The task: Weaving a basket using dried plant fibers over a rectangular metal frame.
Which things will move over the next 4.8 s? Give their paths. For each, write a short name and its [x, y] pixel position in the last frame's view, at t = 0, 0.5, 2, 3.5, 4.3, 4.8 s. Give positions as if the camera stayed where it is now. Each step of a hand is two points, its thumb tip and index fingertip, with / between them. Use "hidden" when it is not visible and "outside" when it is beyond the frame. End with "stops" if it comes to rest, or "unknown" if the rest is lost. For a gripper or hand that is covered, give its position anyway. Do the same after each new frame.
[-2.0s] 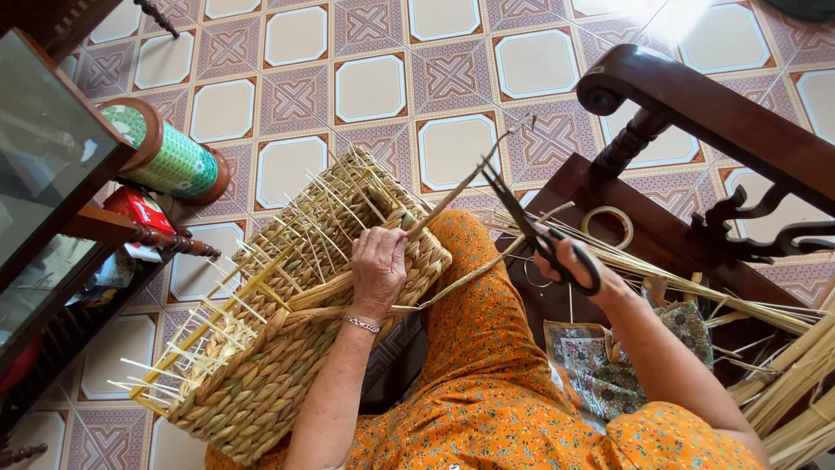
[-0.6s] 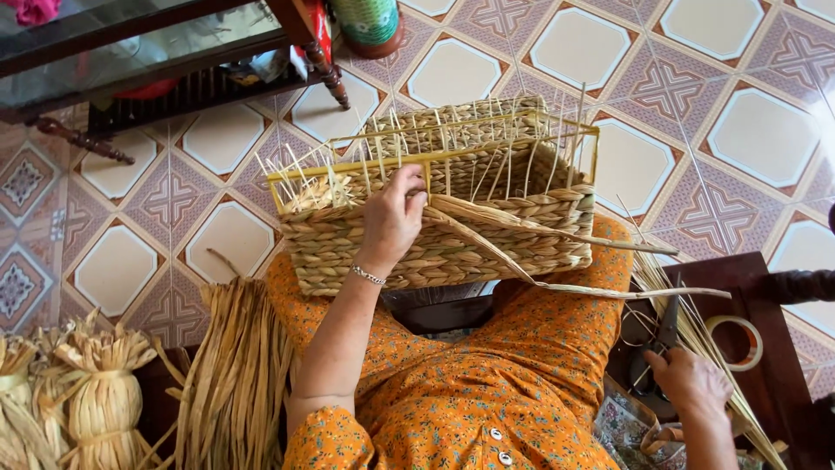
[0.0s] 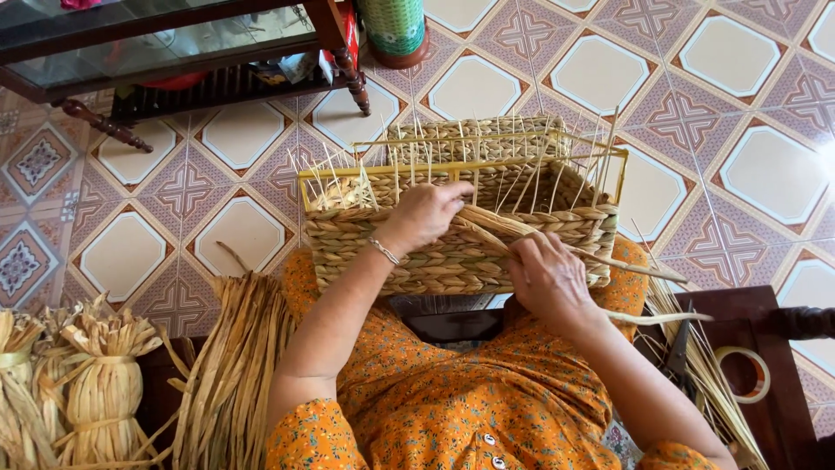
left hand: [461, 202]/[467, 200] [456, 187]/[464, 185] [469, 197]/[464, 204] [481, 196]/[474, 186] [485, 218]/[476, 217] [492, 198]/[488, 189]
right hand: [512, 255]/[522, 249] [527, 203]/[553, 206] [490, 214]/[514, 214] [497, 216]/[501, 214] [513, 202]/[544, 203] [524, 211]/[540, 212]

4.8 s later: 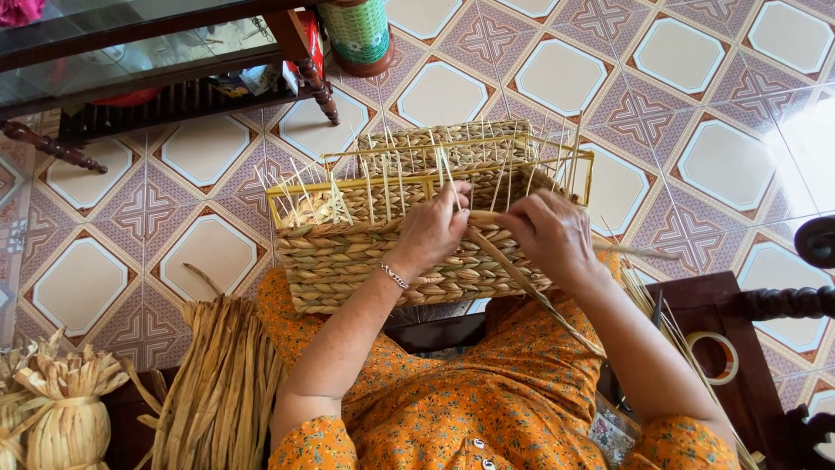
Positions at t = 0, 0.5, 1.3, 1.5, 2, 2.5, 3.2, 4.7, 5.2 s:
left hand: [467, 206]/[463, 198] [473, 230]/[472, 185] [454, 232]/[464, 205] [466, 240]/[472, 205] [479, 235]/[461, 188] [480, 232]/[460, 184] [466, 226]/[463, 220] [494, 249]/[481, 238] [488, 227]/[481, 223]
right hand: [499, 217]/[514, 218] [471, 197]/[483, 195] [483, 207]/[489, 198] [489, 222]/[482, 209] [467, 215]/[470, 198] [469, 208]/[477, 195] [498, 218]/[511, 218] [521, 197]/[533, 210] [499, 219]/[528, 216]

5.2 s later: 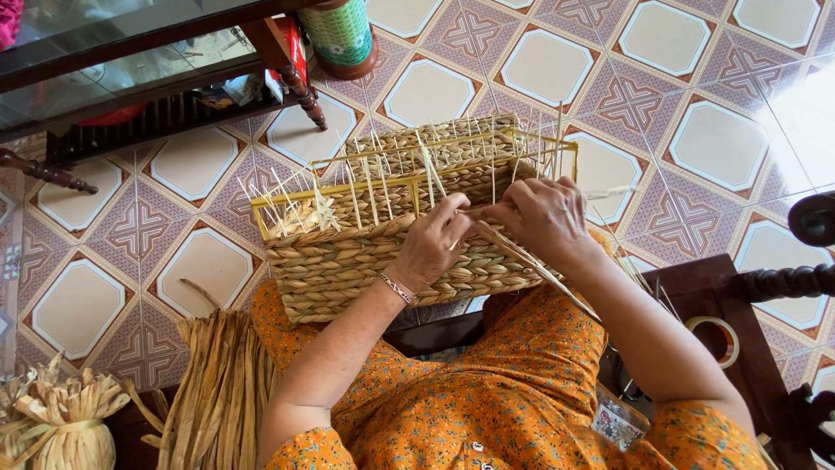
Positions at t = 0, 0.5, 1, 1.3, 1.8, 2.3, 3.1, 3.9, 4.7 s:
left hand: [474, 225]/[467, 221] [481, 196]/[468, 195] [481, 204]/[485, 206] [495, 243]/[501, 221] [506, 225]/[495, 211] [481, 218]/[478, 220] [491, 207]/[485, 192] [487, 213]/[482, 218] [487, 217]/[479, 213]
right hand: [484, 216]/[513, 210] [507, 219]/[517, 222] [539, 242]/[545, 240] [521, 203]/[529, 203] [538, 201]/[550, 207] [505, 214]/[534, 219] [511, 241]/[524, 237] [496, 218]/[503, 219] [522, 203]/[534, 207]

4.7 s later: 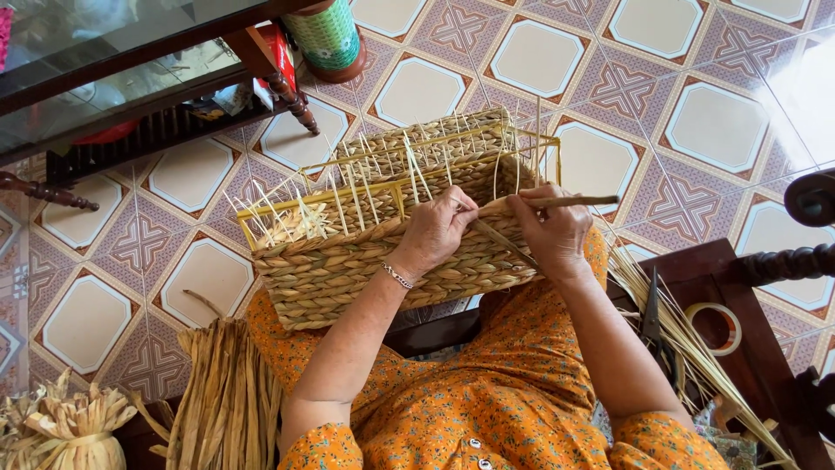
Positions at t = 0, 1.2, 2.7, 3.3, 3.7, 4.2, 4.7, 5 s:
left hand: [478, 210]/[469, 206] [509, 242]/[497, 233] [496, 220]/[502, 198] [520, 217]/[513, 203] [509, 214]/[499, 213] [520, 196]/[504, 168] [505, 197]/[521, 186] [534, 228]/[533, 205]
right hand: [512, 194]/[525, 197] [534, 185]/[547, 201] [512, 202]/[516, 199] [528, 189]/[539, 178] [522, 197]/[555, 198] [537, 239]/[557, 215] [580, 212]/[597, 213] [564, 178]/[576, 186]

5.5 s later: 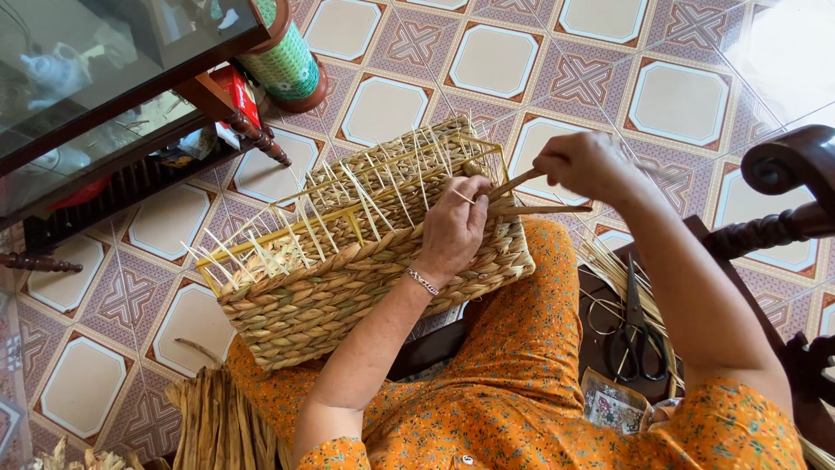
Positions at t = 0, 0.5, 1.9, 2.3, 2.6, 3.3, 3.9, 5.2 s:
woven basket on yellow metal frame: [365, 256] [363, 260] [383, 258] [406, 226] [420, 205] [436, 209] [336, 259] [374, 258]
long dried fiber strand: hidden hidden hidden hidden hidden [212, 352] [499, 209] [541, 235]
left hand: [486, 200]/[484, 188] [479, 204]/[471, 202] [508, 194]/[507, 203] [460, 277]/[452, 265] [225, 357]/[221, 354] [218, 372]/[216, 373] [479, 226]/[475, 215] [490, 187]/[491, 194]
right hand: [534, 170]/[538, 174] [504, 206]/[520, 198] [515, 168]/[508, 169] [527, 160]/[519, 154] [549, 140]/[544, 143] [581, 149]/[577, 136] [506, 209]/[492, 200] [508, 198]/[502, 190]

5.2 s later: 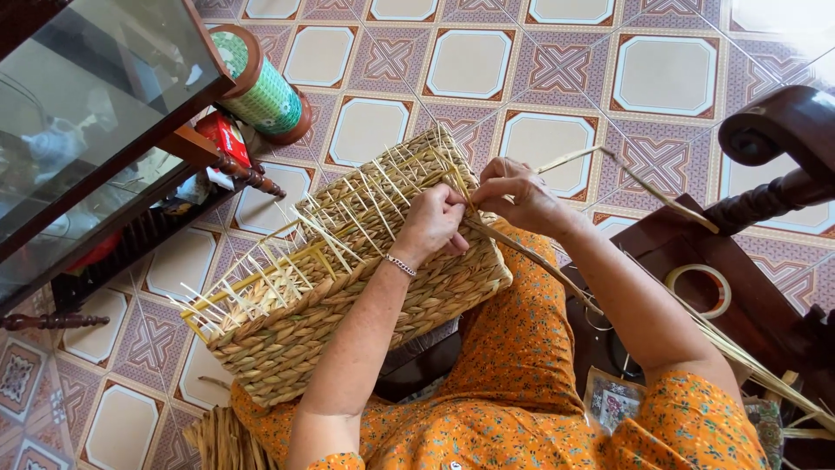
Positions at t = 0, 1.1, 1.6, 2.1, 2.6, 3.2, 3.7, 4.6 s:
woven basket on yellow metal frame: [352, 287] [345, 289] [347, 249] [356, 241] [353, 254] [345, 267] [316, 292] [346, 277]
long dried fiber strand: [515, 244] [501, 215] [436, 192] [351, 310] [377, 347] [393, 356] [379, 387] [379, 369]
left hand: [459, 203]/[463, 208] [471, 201]/[459, 218] [354, 176]/[345, 204] [219, 291]/[221, 301] [250, 309]/[237, 297] [268, 304]/[266, 299] [293, 341]/[283, 324] [281, 300]/[272, 303]
right hand: [477, 212]/[470, 204] [479, 204]/[492, 212] [485, 170]/[477, 177] [479, 236]/[487, 201] [473, 285]/[479, 249] [345, 310]/[329, 295] [264, 337]/[262, 327] [321, 324]/[340, 318]

